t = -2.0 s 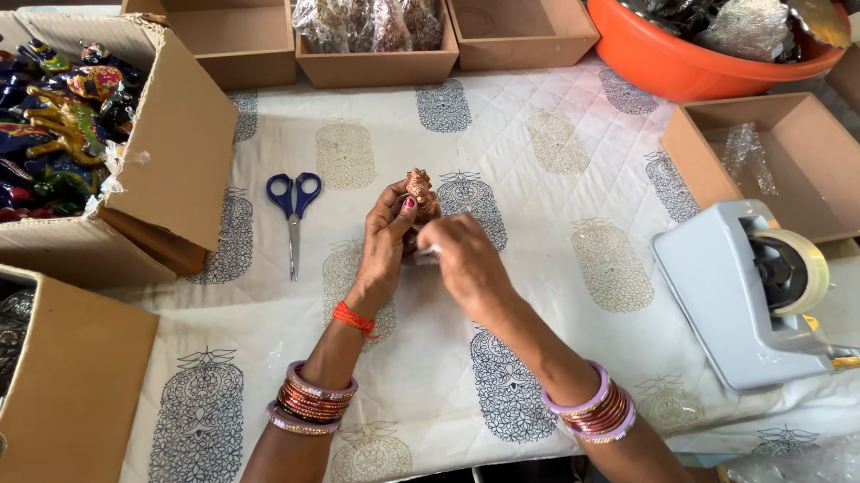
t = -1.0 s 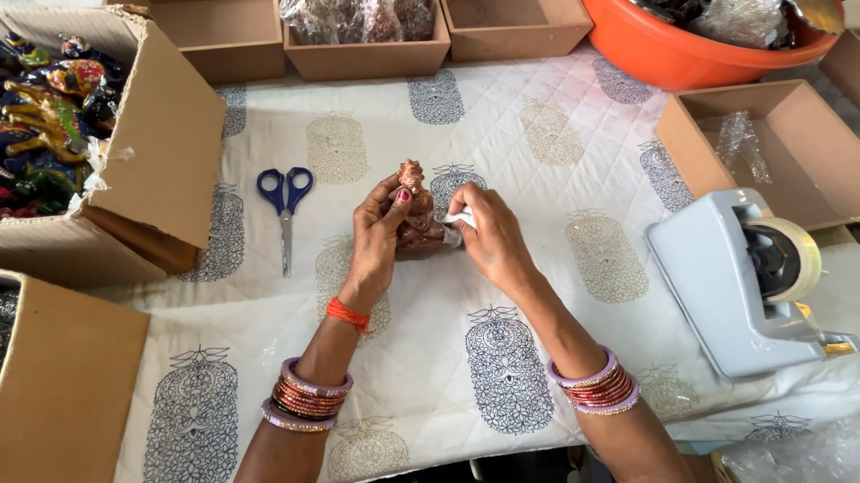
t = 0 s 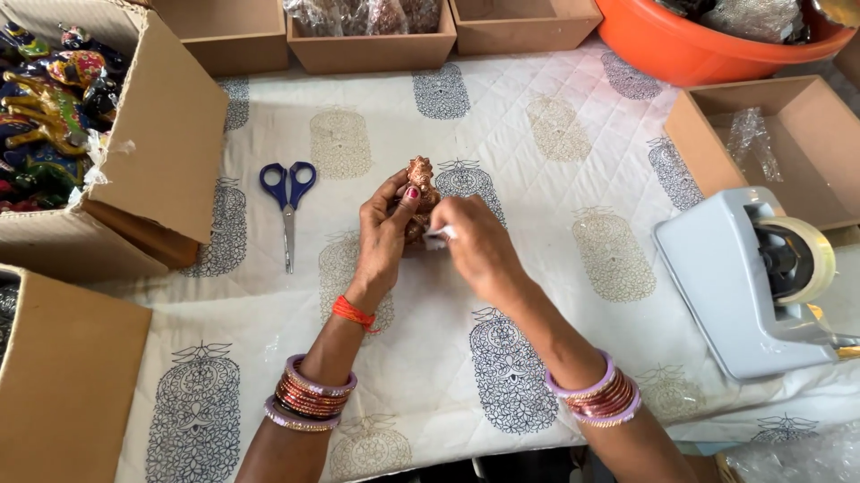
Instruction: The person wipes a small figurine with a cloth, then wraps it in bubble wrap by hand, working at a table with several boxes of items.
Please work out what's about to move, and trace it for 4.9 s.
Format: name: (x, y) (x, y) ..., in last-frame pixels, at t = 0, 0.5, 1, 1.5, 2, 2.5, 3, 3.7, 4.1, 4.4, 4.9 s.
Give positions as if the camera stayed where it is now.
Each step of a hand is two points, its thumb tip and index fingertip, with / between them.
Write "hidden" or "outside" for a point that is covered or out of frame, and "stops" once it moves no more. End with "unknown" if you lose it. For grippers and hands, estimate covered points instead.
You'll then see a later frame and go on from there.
small copper figurine: (419, 204) (421, 206) (420, 209) (422, 212) (419, 210) (404, 205) (398, 207) (406, 215) (401, 215) (391, 206) (389, 205)
small white cloth: (439, 236) (442, 231) (453, 218) (456, 223) (452, 227) (447, 222) (429, 237) (441, 231) (437, 235) (413, 253) (404, 241)
left hand: (412, 192)/(415, 169) (413, 194)/(413, 172) (411, 194)/(415, 170) (414, 194)/(420, 172) (409, 194)/(416, 172) (393, 187)/(392, 154) (390, 190)/(396, 166) (396, 189)/(403, 175) (387, 176)/(403, 177) (386, 180)/(387, 179) (382, 177)/(387, 179)
right hand: (451, 226)/(440, 223) (450, 221)/(444, 220) (452, 213)/(451, 203) (445, 224)/(445, 213) (441, 229)/(440, 217) (438, 228)/(432, 207) (429, 250)/(416, 223) (433, 233)/(428, 212) (425, 234)/(429, 216) (399, 272)/(396, 256) (404, 274)/(392, 262)

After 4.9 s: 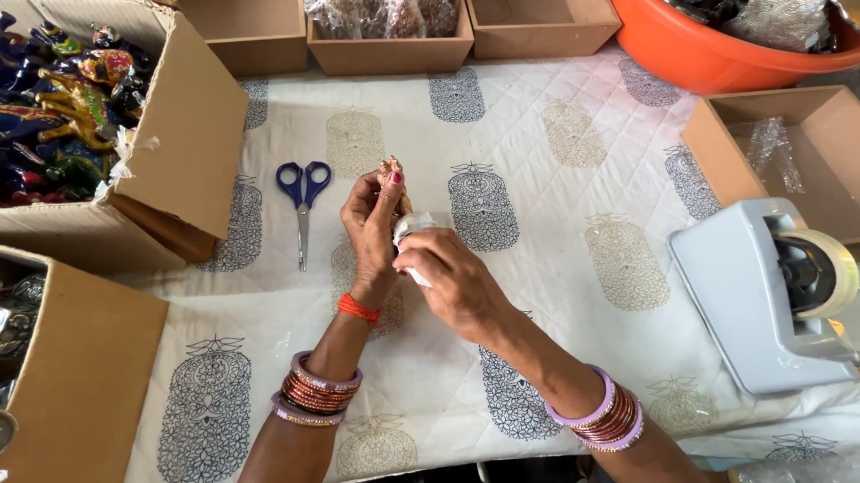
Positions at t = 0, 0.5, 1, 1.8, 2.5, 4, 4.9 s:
small copper figurine: (399, 205) (410, 203) (423, 200) (435, 233) (485, 261) (413, 223) (399, 268)
small white cloth: (414, 241) (411, 232) (419, 225) (451, 214) (516, 189) (424, 226) (507, 188)
left hand: (393, 177)/(398, 179) (403, 179)/(417, 167) (412, 180)/(430, 169) (429, 193)/(449, 191) (469, 213)/(500, 215) (380, 180)/(429, 202) (385, 220)/(393, 224)
right hand: (413, 274)/(402, 262) (425, 251)/(413, 251) (425, 252)/(414, 249) (444, 228)/(444, 210) (507, 187)/(510, 175) (421, 264)/(413, 256) (503, 196)/(509, 183)

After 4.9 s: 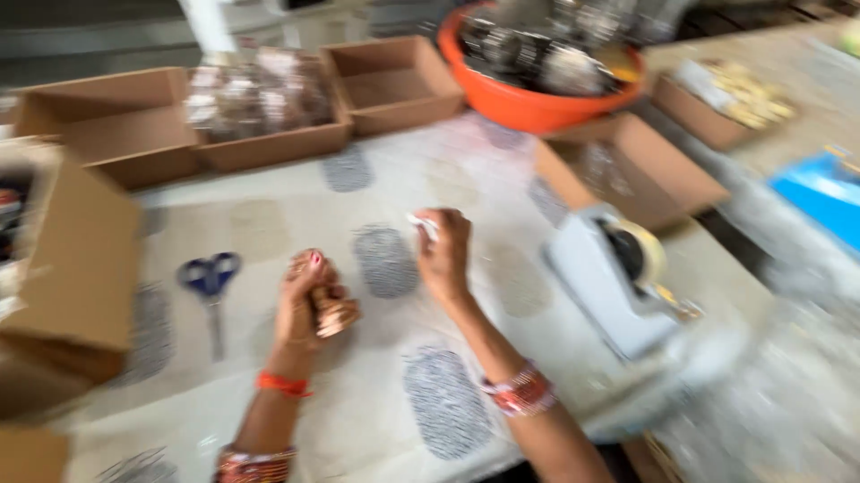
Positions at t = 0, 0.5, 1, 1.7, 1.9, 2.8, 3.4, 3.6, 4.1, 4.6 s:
small copper figurine: (331, 303) (415, 303) (543, 303) stops
small white cloth: (423, 225) (546, 245) stops
clear bubble wrap sheet: hidden hidden hidden hidden hidden outside outside outside (830, 455) (686, 405)
clear bubble wrap scrap: hidden hidden hidden (798, 457) (789, 466) (731, 431) (757, 441) hidden hidden hidden
right hand: (415, 230)/(417, 218) (502, 391)/(493, 374) (702, 429)/(706, 391) (846, 469)/(851, 452) (835, 482)/(846, 479) outside/(761, 470) outside outside outside (693, 351)/(683, 321)

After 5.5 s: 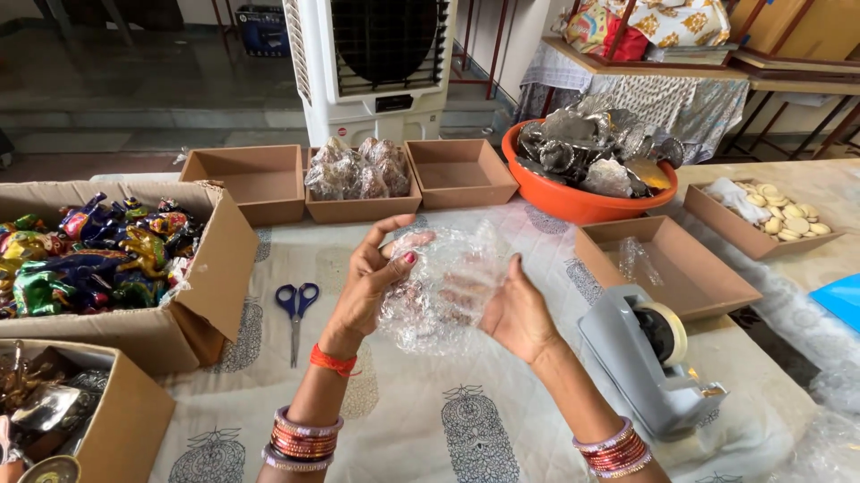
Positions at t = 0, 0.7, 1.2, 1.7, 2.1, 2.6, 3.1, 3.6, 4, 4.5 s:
clear bubble wrap sheet: (441, 288) (373, 277) (383, 260) (384, 248) (380, 236) (384, 253) (398, 236) (359, 234) (323, 206) (331, 201)
left hand: (415, 258)/(413, 221) (347, 252)/(348, 219) (357, 245)/(371, 237) (313, 218)/(323, 228) (336, 240)/(352, 219) (346, 233)/(351, 237) (360, 254)/(361, 241) (323, 235)/(312, 229) (323, 236)/(328, 233) (363, 258)/(366, 256)
right hand: (517, 254)/(467, 257) (434, 244)/(423, 254) (397, 221)/(391, 216) (420, 185)/(417, 184) (420, 195)/(421, 187) (428, 231)/(424, 233) (450, 183)/(423, 191) (401, 224)/(399, 218) (394, 245)/(385, 235) (401, 229)/(394, 221)

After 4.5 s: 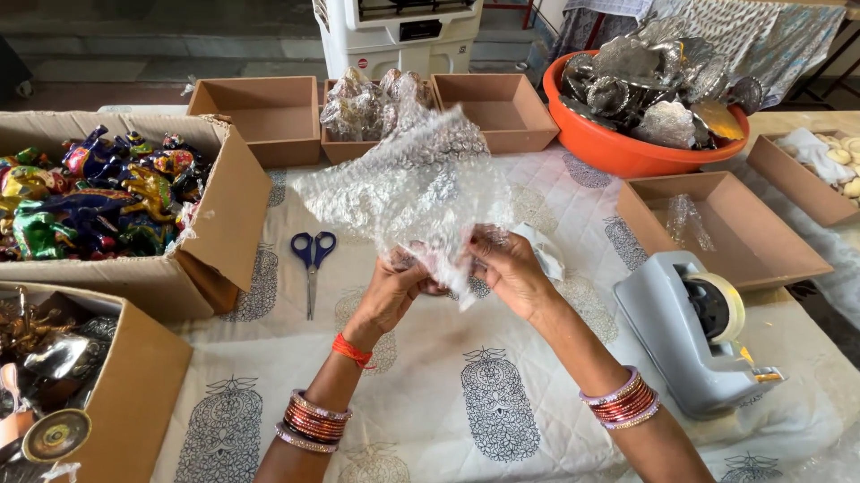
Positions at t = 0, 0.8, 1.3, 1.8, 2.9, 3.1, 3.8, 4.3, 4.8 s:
small copper figurine: (430, 276) (430, 276) (430, 276) (430, 276) (443, 259) (442, 257) (444, 250) (515, 262) (610, 282)
clear bubble wrap sheet: (410, 199) (434, 225) (436, 228) (449, 292) (443, 272) (444, 269) (447, 269) (513, 276) (613, 295)
left hand: (429, 263)/(432, 261) (442, 258)/(445, 263) (408, 250)/(413, 259) (380, 299)/(374, 300) (421, 294)/(420, 230) (423, 296)/(421, 241) (436, 286)/(428, 247) (496, 292)/(495, 256) (590, 301)/(585, 275)
right hand: (475, 243)/(470, 233) (485, 233)/(480, 224) (488, 227)/(480, 229) (507, 315)/(498, 305) (458, 303)/(469, 220) (453, 305)/(468, 224) (477, 276)/(463, 212) (528, 299)/(548, 232) (620, 323)/(664, 266)

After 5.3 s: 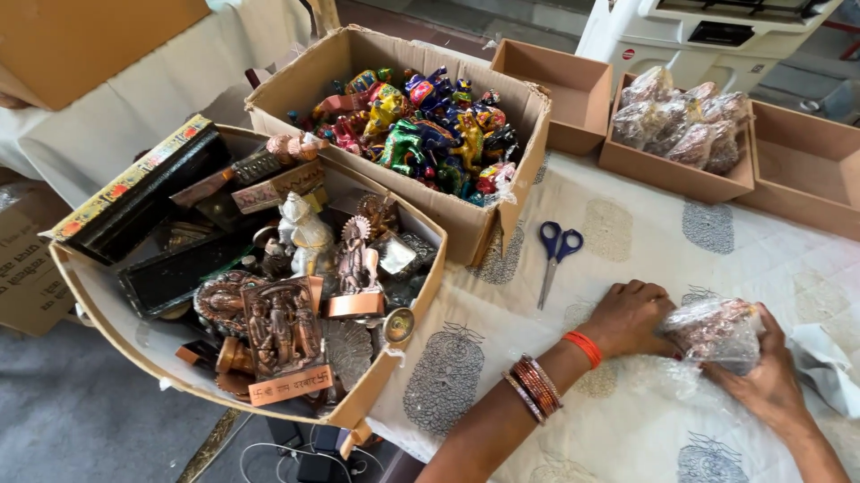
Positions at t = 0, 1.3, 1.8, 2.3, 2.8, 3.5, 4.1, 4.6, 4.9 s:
small copper figurine: (715, 331) (496, 258) (496, 271) (495, 265) (484, 270) (482, 262) (490, 272) (484, 265) (490, 276)
clear bubble wrap sheet: (712, 337) (496, 277) (489, 279) (490, 274) (480, 277) (475, 270) (484, 280) (482, 276) (487, 280)
left hand: (676, 363)/(669, 309) (488, 265)/(473, 207) (462, 290)/(477, 249) (479, 304)/(474, 254) (461, 269)/(439, 252) (453, 253)/(463, 255) (468, 263)/(462, 237) (459, 255)/(463, 249) (476, 274)/(468, 256)
right hand: (698, 365)/(752, 303) (525, 284)/(559, 220) (487, 314)/(508, 246) (501, 297)/(509, 255) (520, 270)/(512, 242) (501, 297)/(512, 275) (512, 290)/(511, 287) (509, 296)/(512, 302) (500, 308)/(510, 309)

